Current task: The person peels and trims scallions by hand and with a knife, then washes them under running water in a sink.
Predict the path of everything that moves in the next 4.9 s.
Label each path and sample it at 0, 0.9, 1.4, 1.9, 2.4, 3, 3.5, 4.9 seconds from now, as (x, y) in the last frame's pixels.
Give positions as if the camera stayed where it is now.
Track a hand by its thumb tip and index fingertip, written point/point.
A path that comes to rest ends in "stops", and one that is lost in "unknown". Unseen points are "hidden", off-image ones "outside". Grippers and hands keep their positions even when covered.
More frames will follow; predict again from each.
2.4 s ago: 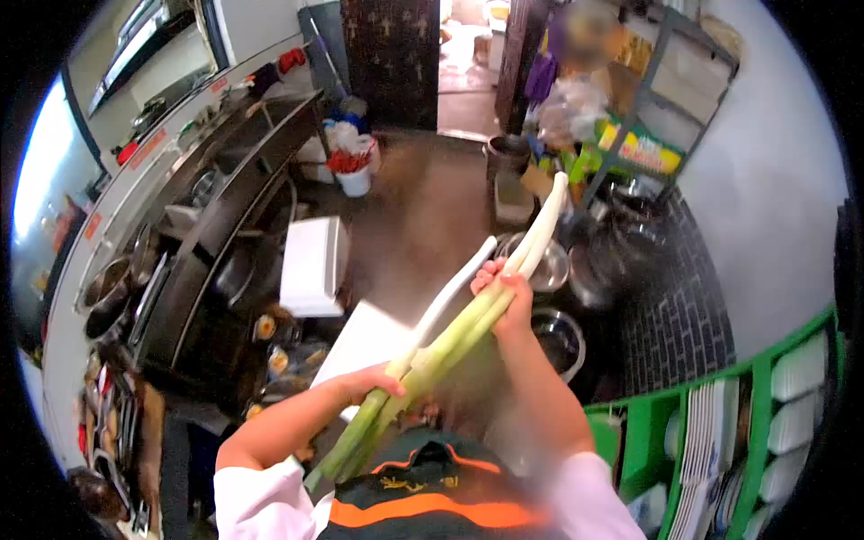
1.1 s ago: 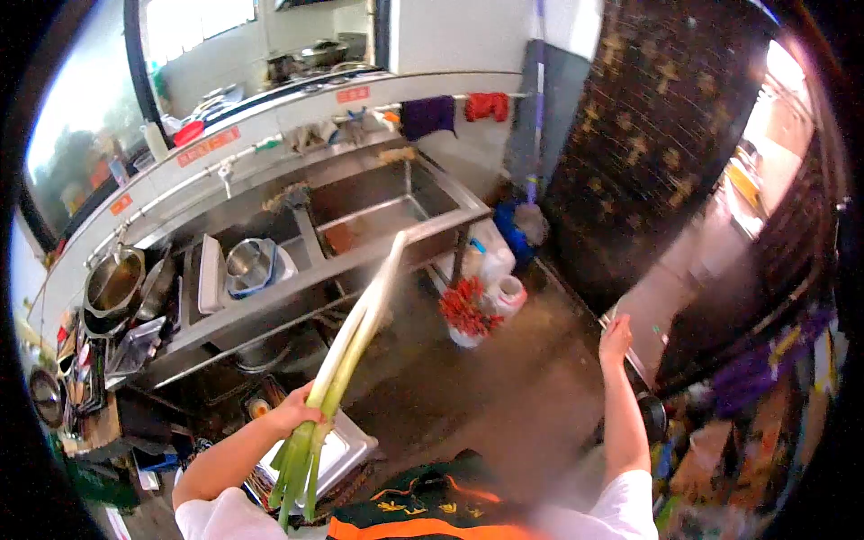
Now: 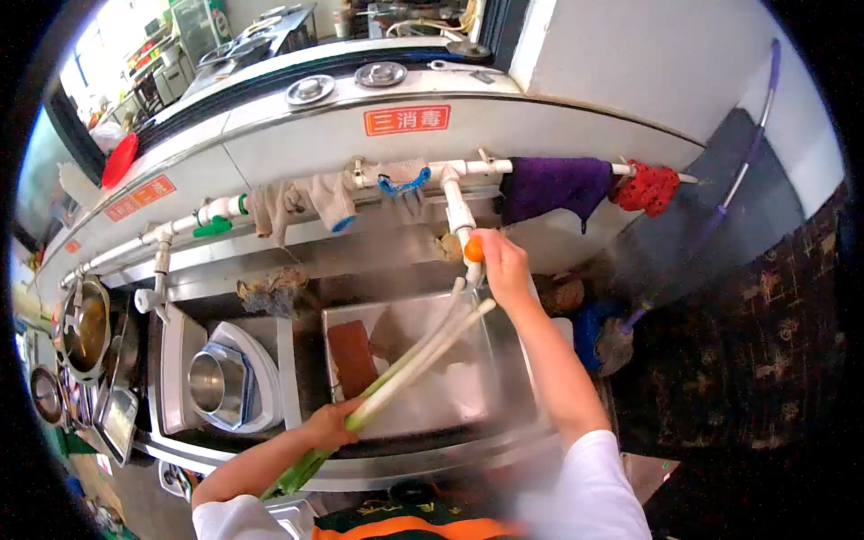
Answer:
thick scallion: (405, 375) (388, 379) (417, 351) (417, 366) (414, 367) (423, 358) stops
left hand: (357, 438)/(367, 402) (386, 381)/(381, 358) (408, 376)/(407, 355) (411, 388)/(406, 365) (437, 347)/(432, 341) (447, 335)/(440, 330) (447, 333)/(439, 329) (441, 334)/(436, 336)
right hand: (493, 239)/(481, 237) (442, 313)/(434, 319) (472, 289)/(467, 291) (474, 287)/(473, 286) (482, 288)/(468, 280) (486, 291)/(474, 300) (481, 288)/(469, 296) (479, 287)/(464, 296)

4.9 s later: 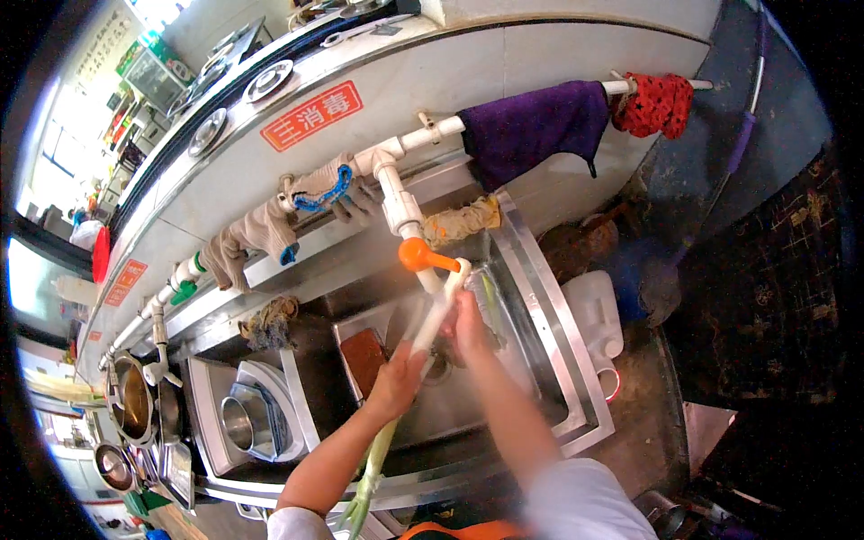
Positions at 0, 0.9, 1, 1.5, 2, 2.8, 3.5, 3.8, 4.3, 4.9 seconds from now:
thick scallion: (402, 385) (403, 386) (406, 388) (405, 393) (412, 385) (403, 391) (403, 397) (400, 401) (410, 398) (485, 280)
left hand: (420, 353)/(418, 354) (422, 355)/(424, 365) (423, 353)/(429, 372) (417, 346)/(420, 382) (423, 317)/(438, 360) (416, 336)/(419, 376) (446, 361)/(453, 355) (418, 346)/(423, 379) (438, 335)/(436, 350) (416, 326)/(403, 314)
right hand: (459, 286)/(443, 299) (463, 274)/(446, 281) (452, 276)/(443, 283) (447, 286)/(461, 271) (459, 278)/(442, 277) (455, 283)/(436, 288) (466, 291)/(442, 294) (449, 302)/(433, 298) (475, 264)/(464, 263) (623, 205)/(615, 213)

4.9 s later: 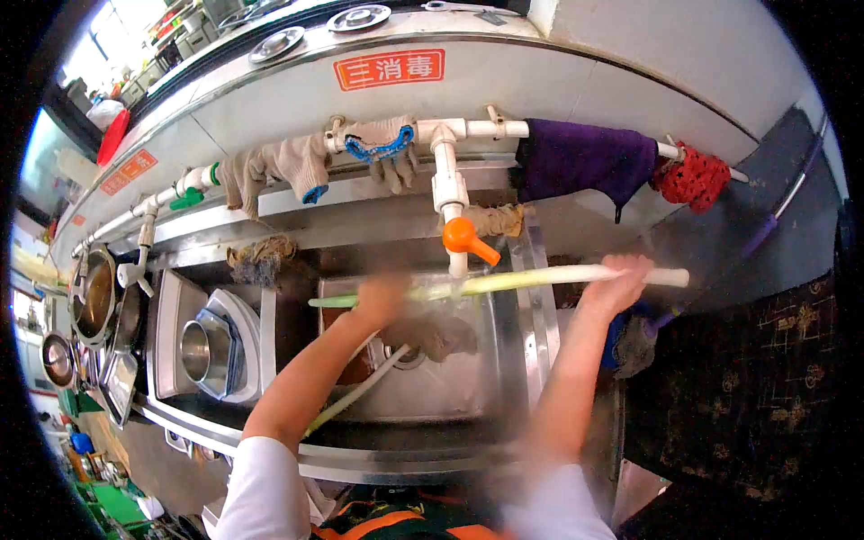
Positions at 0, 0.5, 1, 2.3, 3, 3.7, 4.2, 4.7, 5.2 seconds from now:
thick scallion: (499, 282) (443, 303) (492, 294) (512, 295) (514, 284) (510, 273) (362, 325) hidden hidden
slender curved scallion: (392, 325) (392, 325) (392, 325) hidden hidden hidden hidden (309, 378) (355, 351)
left hand: (415, 306)/(405, 290) (452, 322)/(446, 299) (378, 315)/(381, 292) (445, 313)/(448, 309) (445, 299)/(437, 296) (432, 297)/(434, 283) (416, 316)/(410, 301) (385, 365)/(387, 348) (375, 351)/(367, 341)
right hand: (646, 256)/(636, 261) (541, 260)/(535, 257) (657, 275)/(651, 281) (664, 248)/(659, 248) (656, 245)/(649, 243) (653, 234)/(645, 233) (507, 244)/(496, 242) (450, 313)/(448, 313) (419, 305)/(415, 306)

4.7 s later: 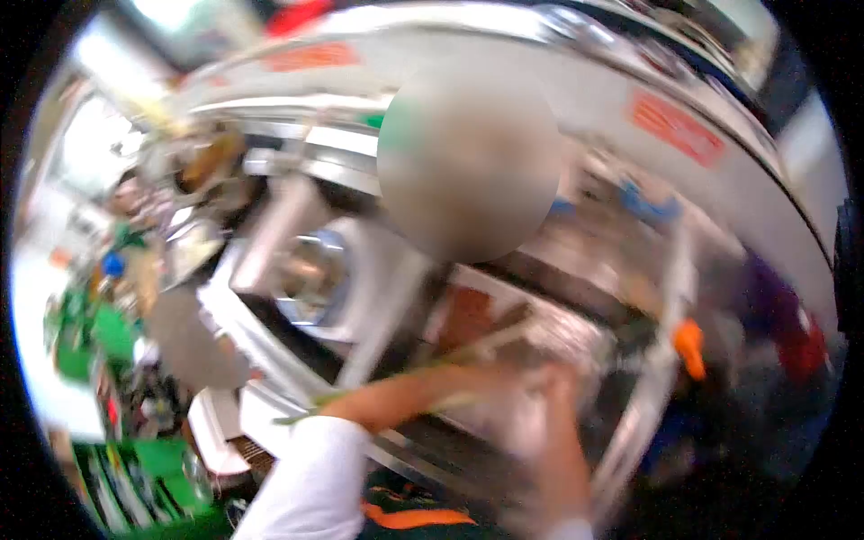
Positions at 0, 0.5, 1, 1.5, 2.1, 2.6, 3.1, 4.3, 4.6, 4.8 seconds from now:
thick scallion: hidden hidden hidden hidden (540, 372) (557, 393) stops
slender curved scallion: (425, 367) (479, 359) (567, 357) (525, 374) (534, 389) (518, 394) (550, 411) (502, 409) stops
straight scallion: hidden hidden hidden hidden hidden (451, 390) (442, 379) (608, 363) (635, 370) (644, 373)
left hand: (508, 391)/(515, 374) (496, 368)/(490, 353) (564, 377)/(552, 363) (585, 380)/(584, 360) (430, 359)/(426, 344) (459, 373)/(457, 366) (451, 378)/(457, 364) (490, 361)/(486, 337) (501, 370)/(487, 352) (553, 357)/(567, 310)
right hand: (563, 358)/(561, 356) (563, 348)/(556, 346) (613, 331)/(616, 328) (647, 338)/(639, 332) (736, 374)/(719, 374) (659, 373)/(646, 372) (678, 399)/(664, 396) (684, 361)/(668, 366) (740, 400)/(724, 402) (753, 405)/(737, 406)

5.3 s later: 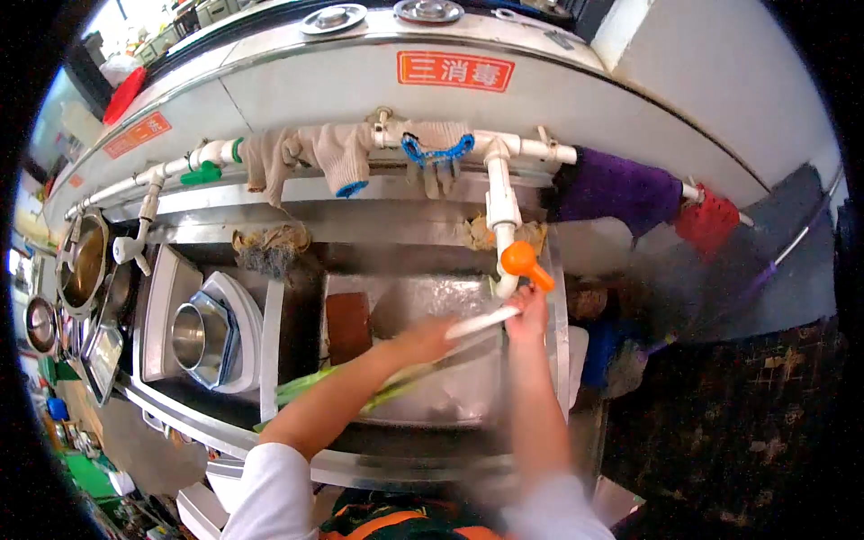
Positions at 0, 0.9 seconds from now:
straight scallion: (405, 350) (393, 375)
left hand: (458, 347)/(461, 326) (416, 377)/(410, 364)
right hand: (547, 275)/(534, 281) (465, 354)/(465, 353)

